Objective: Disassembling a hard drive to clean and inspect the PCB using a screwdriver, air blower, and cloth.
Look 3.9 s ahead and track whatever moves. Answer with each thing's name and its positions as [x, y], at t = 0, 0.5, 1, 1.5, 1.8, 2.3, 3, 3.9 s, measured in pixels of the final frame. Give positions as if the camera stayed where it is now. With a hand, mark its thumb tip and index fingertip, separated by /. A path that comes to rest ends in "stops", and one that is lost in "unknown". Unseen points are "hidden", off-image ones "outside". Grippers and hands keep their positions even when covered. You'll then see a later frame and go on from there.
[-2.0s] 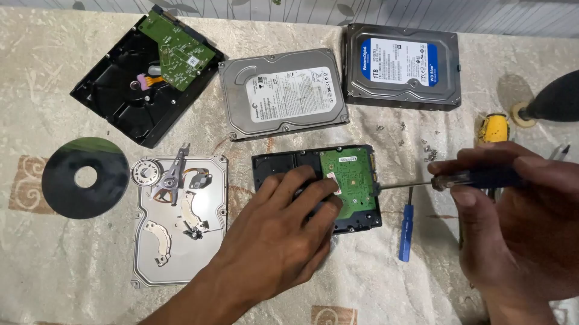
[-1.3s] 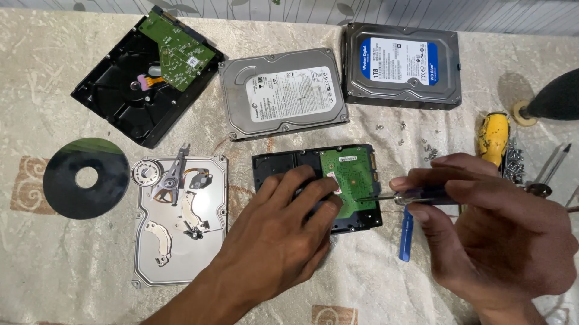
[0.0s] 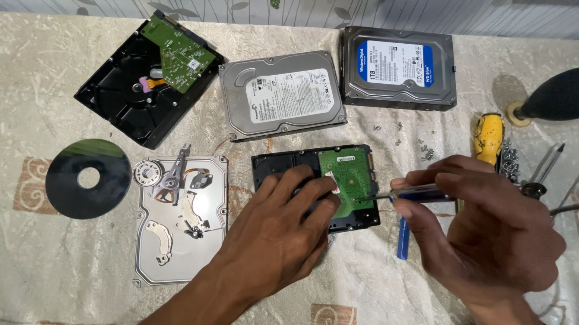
dark blue-handled screwdriver: [412, 193] [421, 175] [392, 204] [393, 197] [393, 200] [399, 187] [401, 200] [471, 191]
left hand: [326, 230]/[335, 199] [324, 228]/[335, 199] [376, 215]/[397, 183] [378, 206]/[378, 197] [380, 211]/[381, 196] [385, 202]/[367, 201] [387, 214]/[366, 199] [354, 209]/[363, 191]
right hand: [399, 197]/[439, 183] [405, 178]/[468, 150] [396, 209]/[408, 195] [391, 211]/[406, 191] [401, 210]/[410, 184] [396, 175]/[402, 183] [370, 214]/[440, 189] [469, 181]/[527, 159]

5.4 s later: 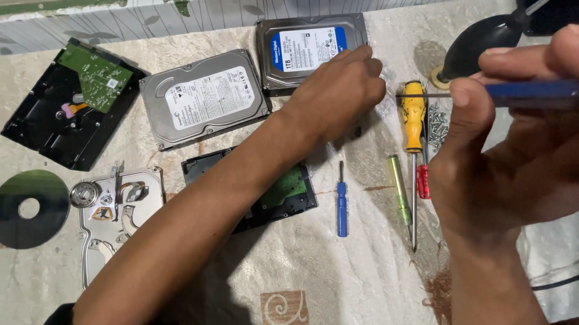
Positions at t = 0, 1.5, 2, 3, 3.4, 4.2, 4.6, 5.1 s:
dark blue-handled screwdriver: [496, 94] [273, 192] [272, 189] [270, 198] [256, 207] [257, 202] [268, 197] [273, 200]
left hand: [372, 101]/[357, 102] [256, 207]/[261, 198] [249, 206]/[260, 197] [245, 214]/[261, 204] [246, 216]/[251, 210] [257, 215]/[255, 207] [270, 216]/[250, 205] [270, 217]/[253, 207]
right hand: [477, 76]/[566, 40] [278, 200]/[293, 167] [274, 195]/[292, 162] [283, 215]/[280, 182] [262, 215]/[254, 189] [245, 223]/[252, 196] [256, 209]/[273, 172] [257, 217]/[276, 180]

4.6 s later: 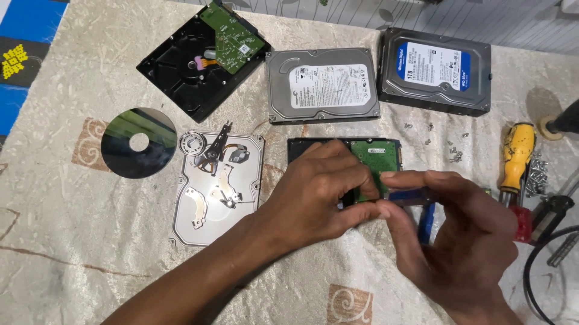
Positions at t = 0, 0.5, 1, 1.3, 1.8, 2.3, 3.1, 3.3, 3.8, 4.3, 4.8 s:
dark blue-handled screwdriver: [398, 196] [403, 200] [453, 190] [530, 176] outside outside outside [548, 160] [474, 169] [472, 169] [437, 145]
black hard drive with green circuit board and white stickers: [344, 177] [344, 177] [344, 177] [344, 177] [344, 177] [344, 177] [344, 177] [344, 177] [344, 178] [346, 199] [345, 201]
left hand: [386, 214]/[368, 199] [386, 215]/[372, 201] [355, 213]/[364, 192] [359, 203]/[351, 201] [429, 159]/[441, 157] [462, 142]/[460, 130] [466, 114]/[472, 100] [425, 154]/[433, 101] [349, 237]/[379, 127] [349, 259]/[388, 144] [349, 265]/[371, 144]
right hand: [382, 204]/[428, 174] [380, 212]/[429, 182] [442, 195]/[505, 171] [535, 175]/[558, 162] outside outside outside [540, 157]/outside [475, 168]/[525, 147] [472, 172]/[523, 145] [427, 147]/[484, 113]

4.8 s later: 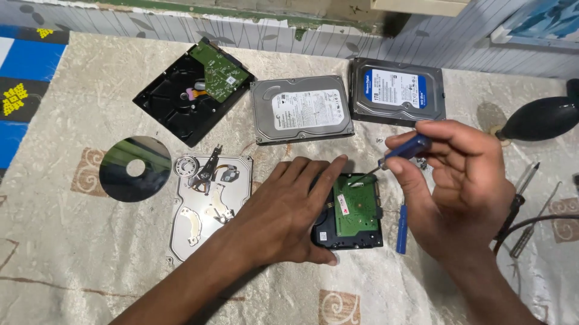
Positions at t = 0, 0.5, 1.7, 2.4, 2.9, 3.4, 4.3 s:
dark blue-handled screwdriver: [394, 156] [384, 183] [375, 196] [364, 196] [371, 185] [372, 192] [382, 190]
left hand: [334, 268]/[344, 157] [334, 266]/[343, 158] [333, 266]/[345, 155] [359, 204]/[357, 203] [368, 211]/[366, 181] [366, 212]/[358, 194] [328, 207]/[348, 187]
right hand: [387, 158]/[427, 129] [386, 186]/[417, 164] [380, 205]/[388, 180] [375, 198]/[364, 175] [377, 185]/[390, 165] [364, 190]/[380, 167] [385, 191]/[401, 162]

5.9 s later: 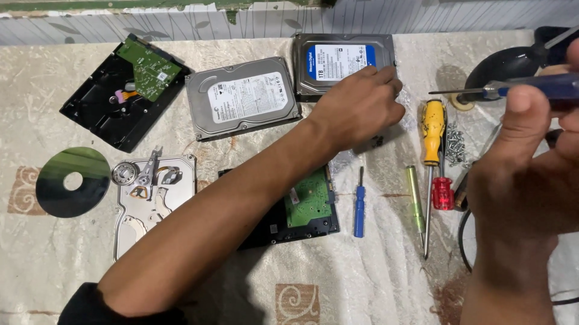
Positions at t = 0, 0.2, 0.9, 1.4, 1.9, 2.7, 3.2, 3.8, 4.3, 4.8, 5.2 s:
dark blue-handled screwdriver: [507, 89] [505, 90] [346, 151] [312, 151] [316, 146] [294, 150] [291, 138] [282, 149] [274, 148] [270, 154] [288, 155]
left hand: [382, 124]/[370, 120] [389, 120]/[368, 125] [287, 143]/[281, 81] [291, 251]/[290, 136] [285, 260]/[294, 141] [286, 262]/[284, 140] [285, 265]/[280, 141] [282, 254]/[275, 142] [280, 265]/[272, 164] [267, 179]/[281, 147] [288, 169]/[275, 164]
right hand: [529, 91]/[557, 64] [522, 92]/[553, 63] [356, 146]/[389, 127] [326, 156]/[354, 140] [328, 149]/[357, 133] [301, 155]/[324, 136] [288, 129]/[316, 108] [272, 147]/[301, 134] [268, 143]/[275, 128] [265, 150]/[256, 123] [261, 149]/[280, 123]

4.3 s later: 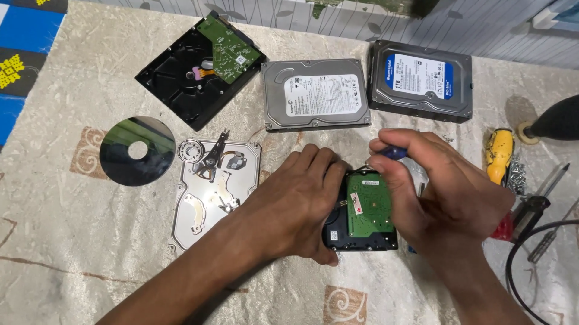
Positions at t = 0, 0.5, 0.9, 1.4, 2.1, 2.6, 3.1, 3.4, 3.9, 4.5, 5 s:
dark blue-handled screwdriver: [382, 158] [378, 163] [387, 166] [379, 158] [386, 157] [414, 158] [481, 160] [513, 154] [570, 152] outside outside
left hand: [332, 269]/[341, 168] [361, 186]/[374, 155] [375, 178]/[362, 171] [369, 173]/[372, 164] [365, 177]/[374, 167] [345, 185]/[355, 170] [356, 181]/[344, 177] [357, 174]/[348, 164] [402, 167]/[408, 175] [493, 140]/[465, 145] [489, 133]/[469, 140]
right hand: [377, 152]/[386, 138] [396, 162]/[377, 131] [366, 156]/[395, 134] [382, 155]/[401, 139] [383, 157]/[406, 123] [421, 148]/[449, 118] [493, 156]/[530, 123] [540, 153]/[576, 117] outside outside outside

